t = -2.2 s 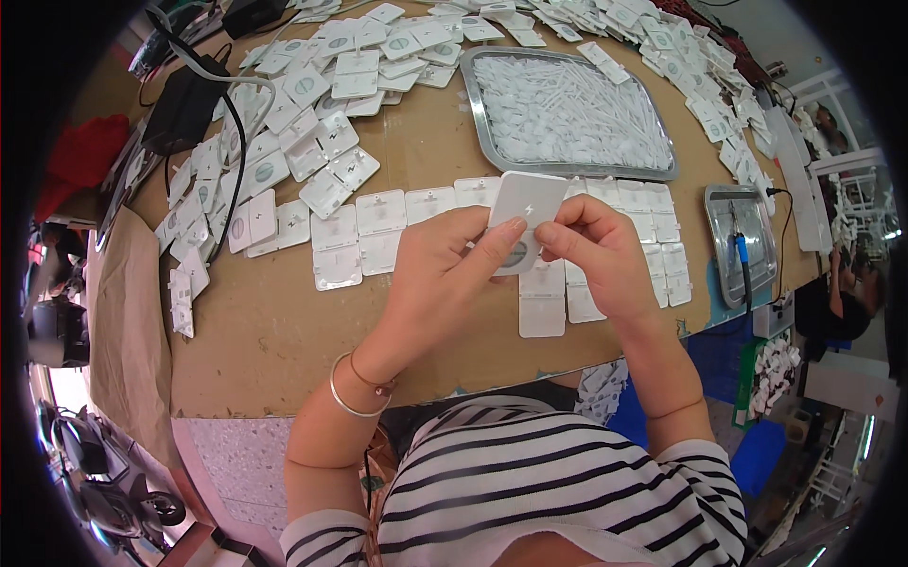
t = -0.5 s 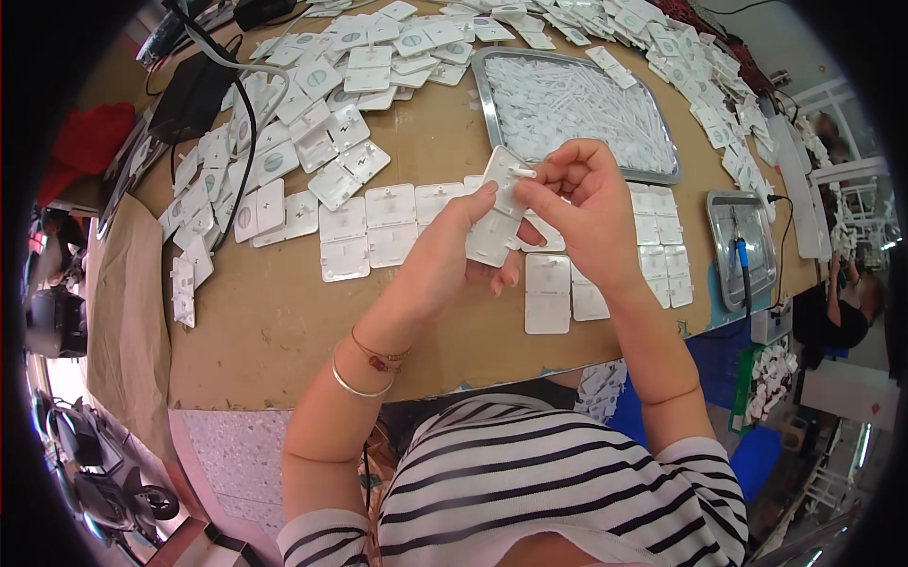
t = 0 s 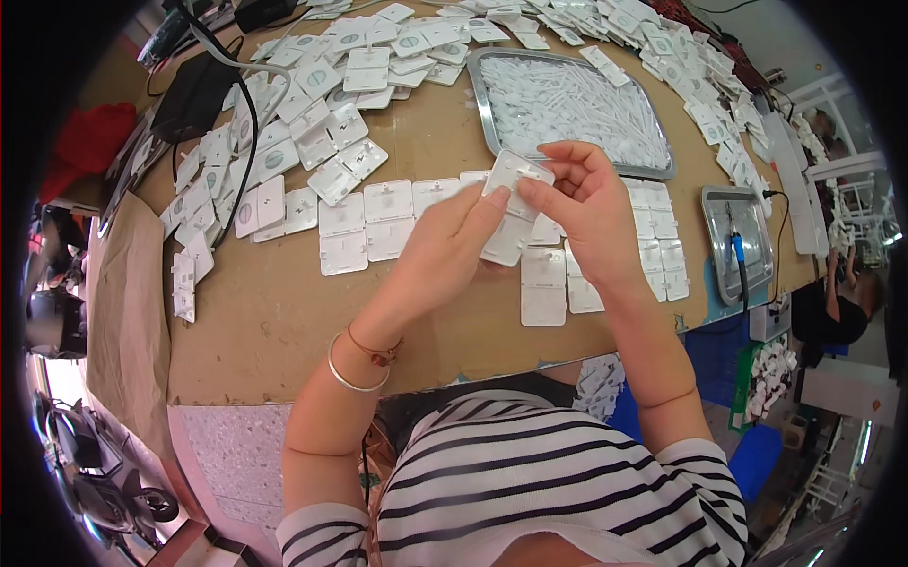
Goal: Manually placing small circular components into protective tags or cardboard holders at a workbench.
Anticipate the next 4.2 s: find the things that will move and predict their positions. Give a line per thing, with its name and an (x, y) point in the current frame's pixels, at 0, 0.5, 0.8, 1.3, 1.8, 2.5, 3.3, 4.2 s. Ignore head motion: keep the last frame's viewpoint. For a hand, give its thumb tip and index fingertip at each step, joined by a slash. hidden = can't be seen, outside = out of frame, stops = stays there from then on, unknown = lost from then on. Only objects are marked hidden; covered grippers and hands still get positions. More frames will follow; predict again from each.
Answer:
white plastic tag holder: (514, 207) (497, 273) (478, 294) (491, 291) stops
white plastic tag holder: (348, 170) (348, 170) (348, 170) (364, 156) (364, 158) (385, 150) hidden (515, 178)
small white plastic insert: (524, 174) (495, 231) (477, 261) hidden hidden hidden hidden hidden
left hand: (491, 182)/(515, 223) (474, 267)/(459, 300) (471, 291)/(441, 311) (386, 168)/(350, 156) (380, 170)/(349, 167) (391, 147)/(361, 141) (389, 124)/(407, 109) (503, 180)/(501, 168)
right hand: (524, 189)/(541, 153) (525, 285)/(519, 279) (575, 241)/(569, 235) (586, 192)/(581, 192) (569, 102)/(571, 98) (559, 95)/(558, 88) (568, 147)/(562, 138) (560, 193)/(558, 176)

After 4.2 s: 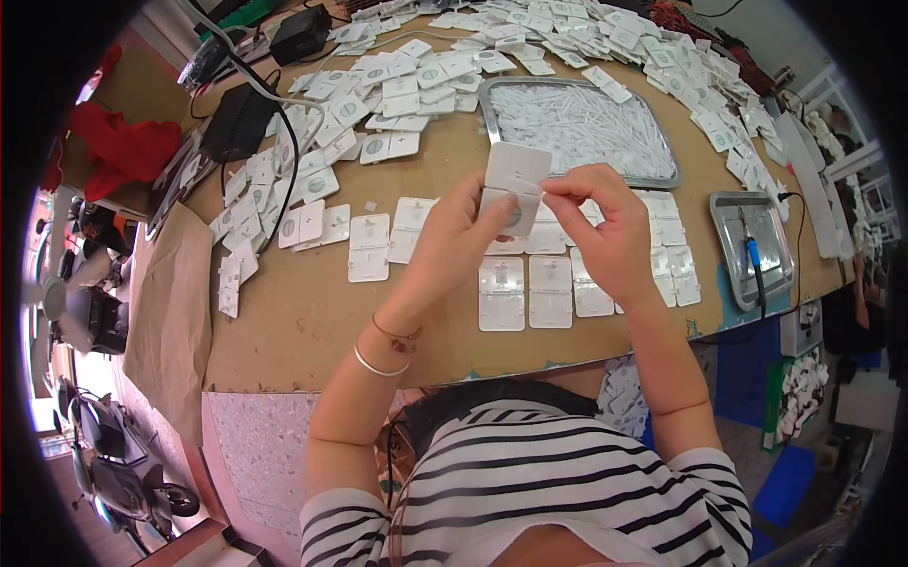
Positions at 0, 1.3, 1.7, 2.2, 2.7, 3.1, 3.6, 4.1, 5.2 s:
white plastic tag holder: (512, 190) (469, 179) (459, 177) (460, 201) (456, 213) (475, 213) (497, 225) (503, 228) (441, 315)
small white plastic insert: hidden hidden (548, 131) (568, 128) (585, 204) (551, 189) (515, 203) (514, 201) (439, 295)
left hand: (506, 193)/(507, 184) (459, 194)/(478, 193) (447, 190)/(469, 191) (442, 189)/(465, 203) (449, 197)/(471, 229) (444, 184)/(518, 202) (466, 190)/(532, 226) (473, 201)/(532, 239) (444, 318)/(440, 320)
right hand: (556, 202)/(552, 186) (564, 139)/(563, 134) (550, 138)/(551, 133) (573, 146)/(574, 131) (592, 224)/(586, 212) (566, 209)/(551, 190) (519, 217)/(519, 213) (514, 212)/(519, 211) (464, 329)/(473, 324)

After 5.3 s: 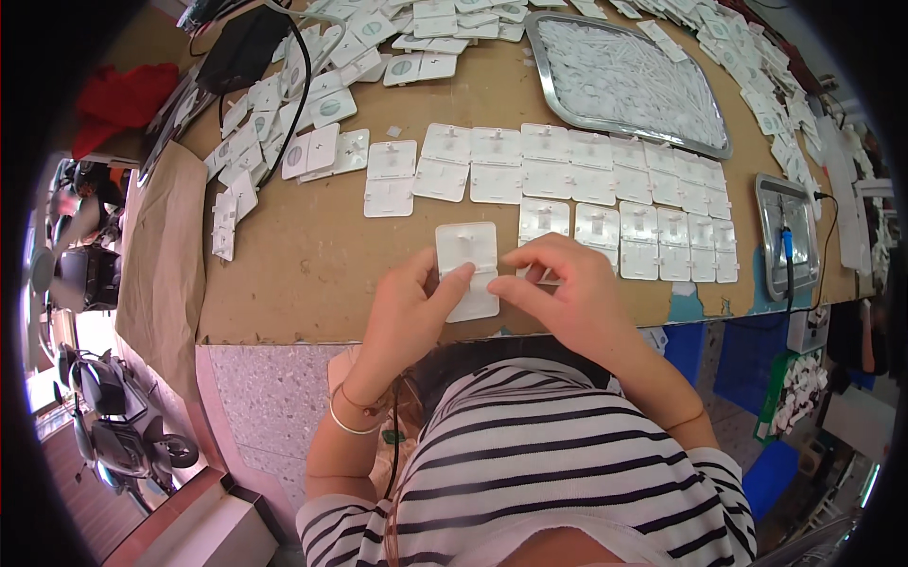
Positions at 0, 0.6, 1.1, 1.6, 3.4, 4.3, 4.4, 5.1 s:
white plastic tag holder: (467, 271) (492, 259) stops
white plastic tag holder: hidden hidden (434, 42) (513, 110) (582, 152) (523, 119) (523, 120) (512, 126)
small white plastic insert: hidden hidden hidden hidden hidden (606, 83) (606, 83) (553, 107)
left hand: (471, 268)/(457, 277) (420, 81)/(406, 69) (400, 36)/(441, 32) (479, 83)/(540, 90) (561, 153)/(562, 149) (510, 113)/(515, 123) (507, 113)/(516, 122) (514, 115)/(540, 123)
right hand: (508, 281)/(517, 268) (595, 220)/(595, 214) (618, 74)/(620, 71) (611, 77)/(613, 69) (592, 161)/(595, 161) (605, 88)/(610, 87) (606, 86)/(610, 85) (568, 128)/(559, 105)

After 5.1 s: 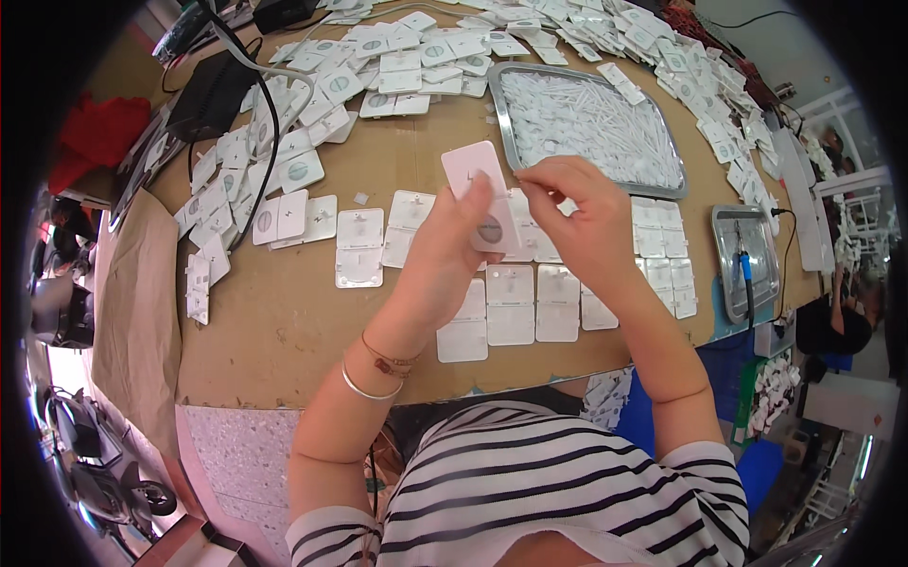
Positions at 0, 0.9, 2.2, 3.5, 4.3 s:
white plastic tag holder: (480, 197) (508, 228) (387, 350) (412, 338) (412, 338)
white plastic tag holder: (279, 217) (279, 217) (279, 217) (460, 155) (495, 189)
small white plastic insert: (518, 173) (520, 193) (388, 308) hidden hidden
left hand: (481, 187)/(506, 190) (498, 224)/(539, 230) (381, 335)/(370, 349) (463, 186)/(418, 135) (497, 217)/(488, 182)
right hand: (533, 192)/(524, 171) (526, 204)/(527, 205) (446, 343)/(439, 292) (587, 127)/(585, 120) (519, 212)/(510, 195)

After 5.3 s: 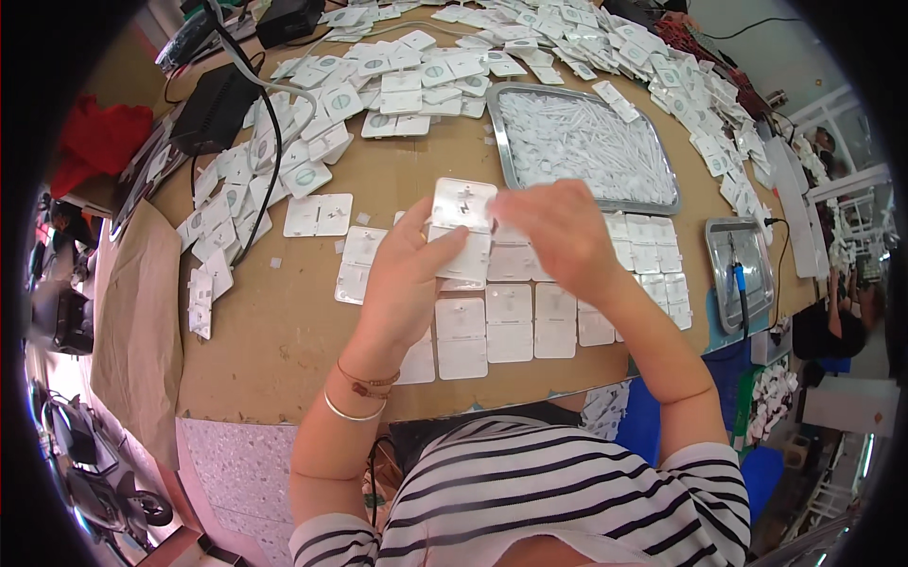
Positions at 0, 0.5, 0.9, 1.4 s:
white plastic tag holder: (461, 228) (459, 217) (471, 224) (488, 233)
small white plastic insert: hidden (563, 153) (587, 189) (537, 219)
left hand: (466, 227)/(471, 202) (466, 224)/(470, 199) (479, 231)/(483, 205) (493, 238)/(494, 208)
right hand: (532, 209)/(518, 196) (566, 162)/(568, 155) (591, 199)/(596, 194) (549, 236)/(548, 216)

